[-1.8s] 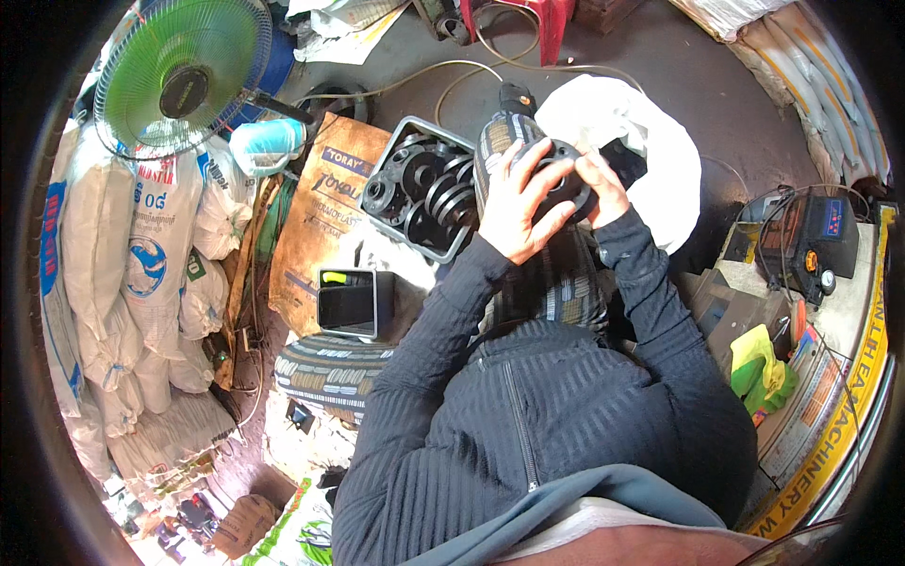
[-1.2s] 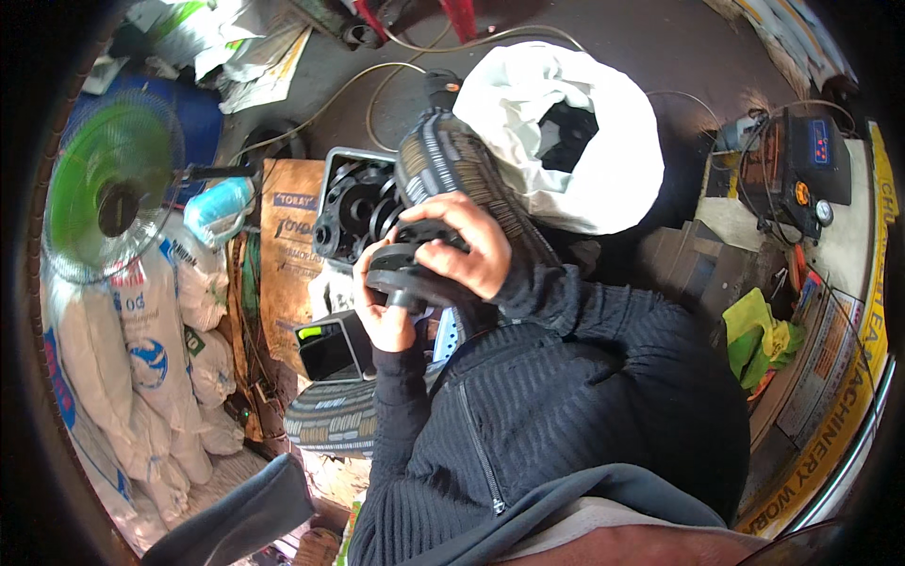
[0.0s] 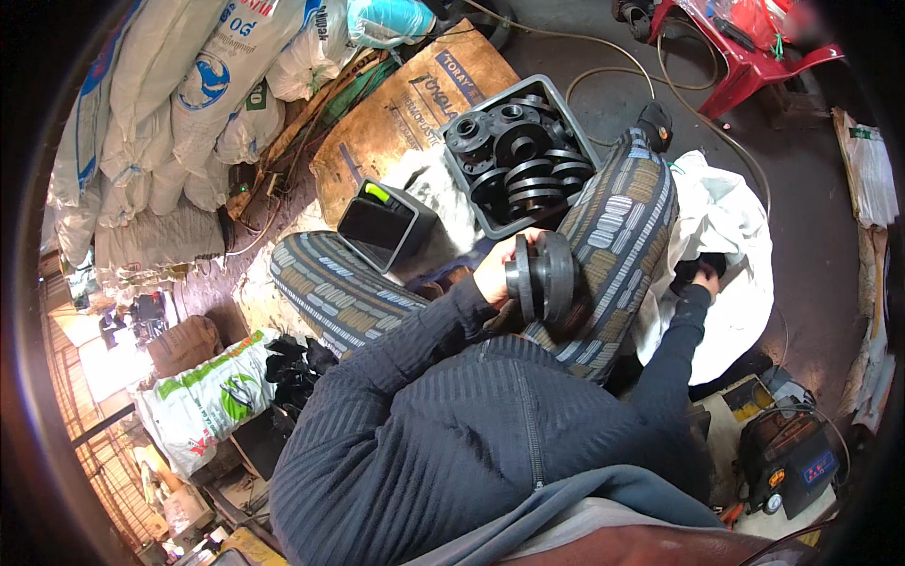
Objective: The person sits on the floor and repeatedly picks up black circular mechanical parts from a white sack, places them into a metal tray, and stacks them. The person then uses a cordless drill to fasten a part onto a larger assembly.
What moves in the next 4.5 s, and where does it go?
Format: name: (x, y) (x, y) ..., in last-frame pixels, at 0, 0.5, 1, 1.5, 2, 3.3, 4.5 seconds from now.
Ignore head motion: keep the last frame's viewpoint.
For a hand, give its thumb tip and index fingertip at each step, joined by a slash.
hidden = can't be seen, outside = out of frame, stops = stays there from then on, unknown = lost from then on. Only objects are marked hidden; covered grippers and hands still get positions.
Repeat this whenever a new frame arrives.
stack of black flange discs: (540, 279) (503, 291) (494, 223) (512, 211) hidden hidden (498, 211)
left hand: (539, 256)/(553, 244) (507, 283)/(504, 232) (476, 219)/(476, 176) (502, 233)/(505, 189) (504, 226)/(522, 207) (610, 274)/(646, 255) (631, 285)/(663, 274)
right hand: (696, 269)/(700, 259) (558, 258)/(539, 240) (527, 220)/(534, 210) (517, 216)/(547, 198) (521, 221)/(539, 201) (693, 267)/(700, 263) (675, 277)/(692, 265)

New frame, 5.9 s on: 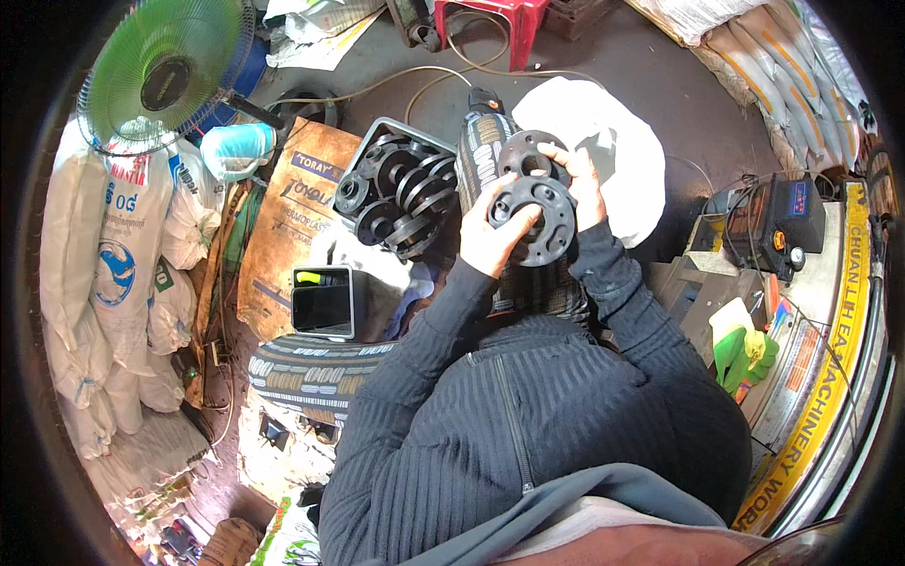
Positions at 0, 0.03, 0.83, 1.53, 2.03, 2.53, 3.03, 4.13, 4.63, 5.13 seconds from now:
stack of black flange discs: (533, 205) (533, 207) (494, 192) (468, 223) (449, 220) (456, 220) (454, 220) (456, 190) (452, 199) (475, 191)
stack of black flange discs: hidden hidden hidden hidden hidden hidden hidden (570, 193) (595, 209) (625, 182)
left hand: (533, 212)/(512, 177) (533, 218)/(517, 186) (490, 215)/(465, 151) (464, 203)/(451, 190) (412, 199)/(437, 187) (413, 199)/(435, 188) (412, 199)/(437, 186) (413, 187)/(437, 165) (408, 189)/(434, 168) (438, 194)/(460, 171)
right hand: (583, 153)/(540, 150) (582, 153)/(541, 148) (510, 199)/(507, 152) (559, 193)/(564, 186) (540, 202)/(543, 196) (536, 210)/(543, 206) (551, 207)/(555, 202) (567, 175)/(568, 172) (595, 183)/(597, 181) (635, 168)/(625, 161)

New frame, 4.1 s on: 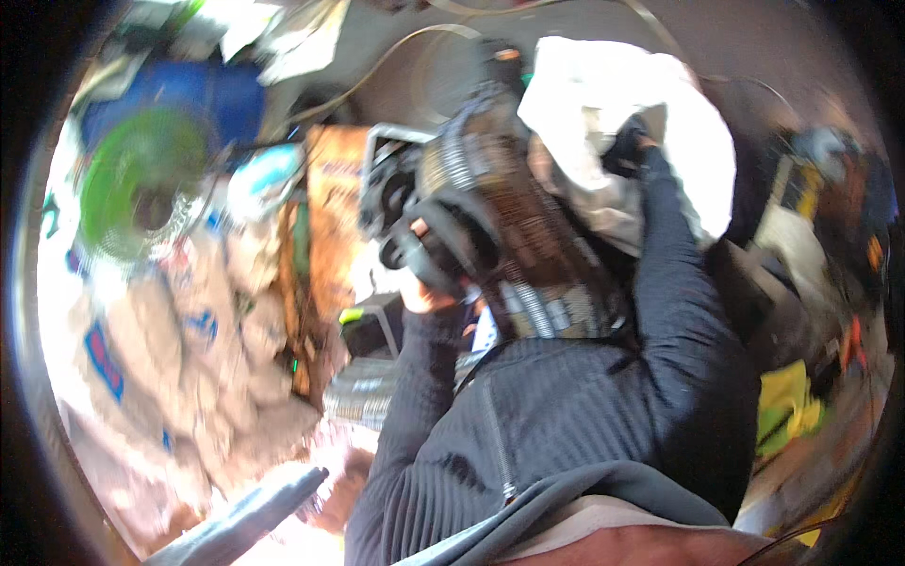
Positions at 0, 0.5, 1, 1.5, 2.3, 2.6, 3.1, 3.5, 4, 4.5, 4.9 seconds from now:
stack of black flange discs: (445, 243) (447, 249) (466, 243) (468, 320) (391, 262) (405, 232) (408, 226) (410, 208) (400, 211) (421, 128) (423, 127)
stack of black flange discs: (626, 149) (659, 164) (685, 147) (467, 279) (412, 251) (425, 210) (431, 202) hidden hidden hidden hidden
left hand: (395, 260)/(417, 220) (395, 255)/(419, 218) (422, 261)/(446, 219) (440, 346)/(397, 314) (376, 270)/(366, 236) (396, 235)/(382, 219) (390, 239)/(377, 212) (386, 224)/(380, 195) (395, 213)/(382, 190) (418, 127)/(394, 117) (418, 130)/(402, 107)
right hand: (618, 128)/(620, 122) (654, 132)/(657, 127) (694, 130)/(681, 116) (466, 257)/(466, 199) (404, 245)/(380, 229) (411, 196)/(420, 176) (445, 228)/(484, 213) (442, 212)/(475, 181) (404, 225)/(429, 177) (424, 115)/(441, 115) (419, 93)/(421, 97)

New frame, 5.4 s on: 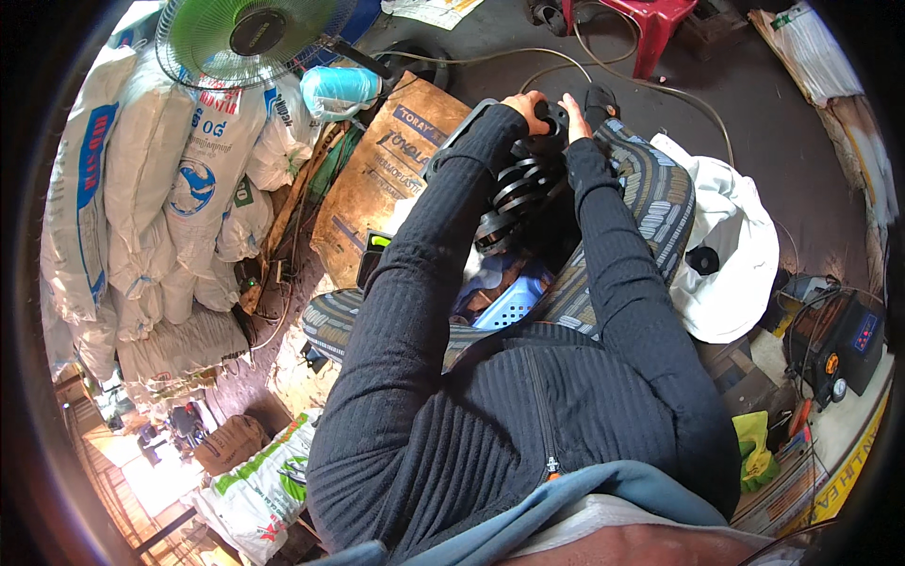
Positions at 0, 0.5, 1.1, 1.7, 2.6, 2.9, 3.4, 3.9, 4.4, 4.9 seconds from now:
stack of black flange discs: (547, 123) (522, 141) (508, 155) (482, 126) (484, 122) (466, 132) (475, 124) (455, 153) (445, 186) (450, 182)
stack of black flange discs: hidden hidden (530, 133) (536, 148) (533, 140) (513, 144) (519, 143) (527, 138) stops
left hand: (548, 130)/(542, 99) (507, 137)/(515, 113) (499, 152)/(495, 130) (476, 116)/(468, 125) (475, 108)/(476, 106) (455, 118)/(459, 113) (470, 110)/(478, 103) (447, 147)/(448, 127) (438, 197)/(426, 168) (444, 193)/(432, 172)
right hand: (566, 96)/(556, 102) (542, 118)/(543, 120) (536, 123)/(532, 104) (526, 122)/(540, 119) (547, 117)/(551, 122) (521, 131)/(528, 125) (525, 129)/(531, 122) (548, 113)/(543, 120) (553, 105)/(548, 111) (553, 105)/(548, 110)

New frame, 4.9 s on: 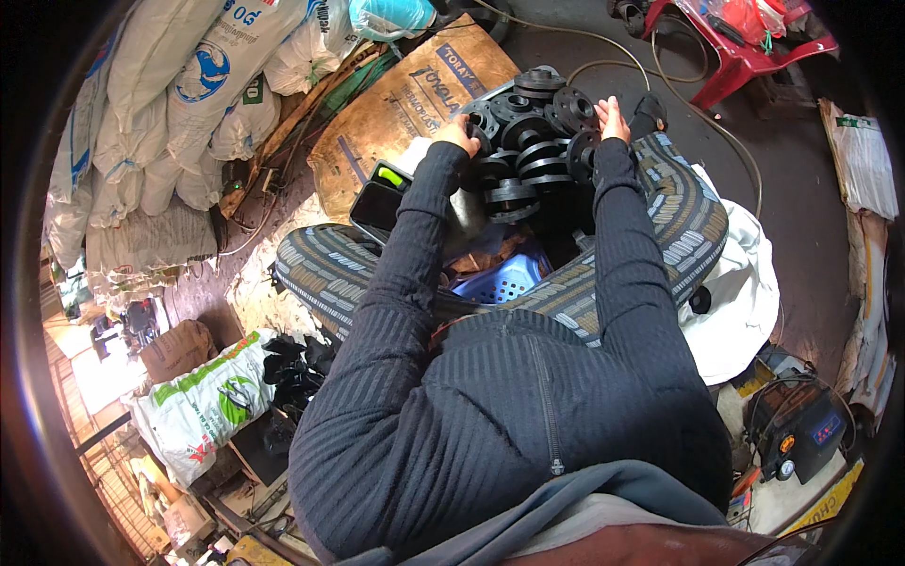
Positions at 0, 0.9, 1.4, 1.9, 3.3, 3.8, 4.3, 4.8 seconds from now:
stack of black flange discs: (481, 133) (546, 113) (482, 131) (493, 127) (477, 138) (463, 149) stops
stack of black flange discs: (571, 112) (587, 121) (582, 117) (587, 120) (588, 118) (578, 107) (541, 138) (530, 133)
small grey rectangular bin: (382, 201) (382, 201) (382, 201) (382, 201) (382, 201) (382, 201) (401, 203) (407, 203)
left hand: (472, 142)/(465, 117) (531, 115)/(526, 98) (464, 119)/(469, 106) (481, 122)/(488, 98) (466, 107)/(461, 100) (418, 109)/(406, 93) (379, 203)/(356, 187) (389, 209)/(383, 203)
right hand: (613, 96)/(603, 99) (619, 97)/(602, 100) (593, 114)/(599, 93) (601, 119)/(602, 98) (600, 117)/(607, 94) (585, 106)/(589, 73) (541, 136)/(527, 100) (530, 140)/(536, 106)

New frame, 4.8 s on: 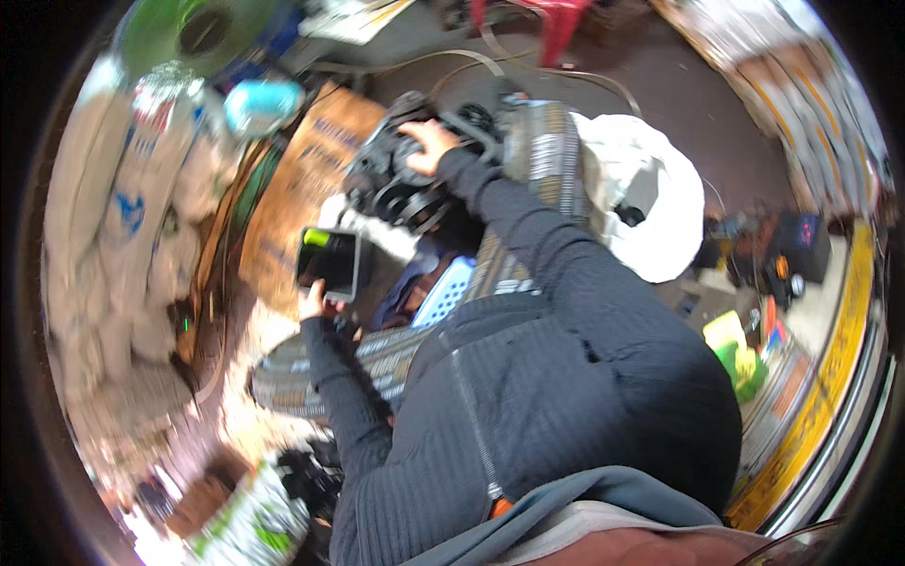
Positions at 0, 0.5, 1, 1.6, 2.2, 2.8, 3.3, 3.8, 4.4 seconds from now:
small grey rectangular bin: (332, 263) (308, 259) (557, 216) (668, 89) outside outside hidden hidden outside
single black flange disc: hidden (475, 90) (475, 90) (475, 90) (475, 90) (475, 90) (475, 90) (482, 99) (478, 14)
left hand: (320, 278)/(313, 276) (289, 294)/(280, 284) (440, 178)/(450, 133) (204, 184)/(183, 169) (261, 331)/(255, 320) (257, 347)/(252, 339) (257, 347)/(250, 339) (263, 358)/(259, 347) (288, 343)/(281, 338)
right hand: (411, 159)/(405, 130) (380, 172)/(376, 147) (573, 212)/(583, 174) (725, 115)/(714, 111) (533, 0)/outside outside outside (487, 102)/(484, 102) (489, 13)/(489, 12)

